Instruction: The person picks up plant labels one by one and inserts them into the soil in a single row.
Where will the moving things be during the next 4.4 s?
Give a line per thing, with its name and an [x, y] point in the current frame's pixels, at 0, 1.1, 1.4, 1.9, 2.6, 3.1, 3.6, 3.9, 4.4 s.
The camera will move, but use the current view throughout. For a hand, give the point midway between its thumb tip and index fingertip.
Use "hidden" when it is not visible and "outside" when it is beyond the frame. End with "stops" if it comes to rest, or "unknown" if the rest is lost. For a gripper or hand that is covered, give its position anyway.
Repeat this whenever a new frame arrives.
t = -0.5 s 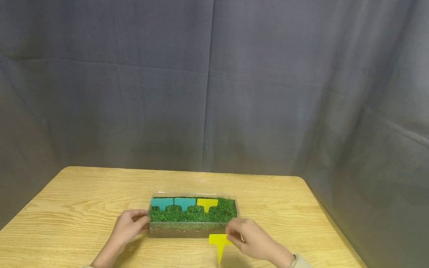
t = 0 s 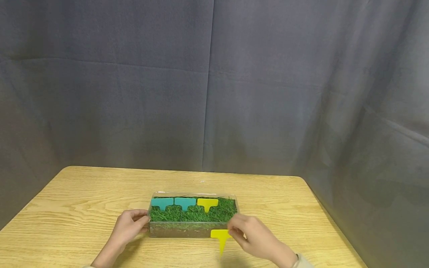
yellow T-shaped plant label: [222, 237] [232, 203] [231, 201] [229, 199] [229, 203] [228, 203] stops
right hand: [229, 227] [240, 197] [240, 194] [236, 193] [235, 196] stops

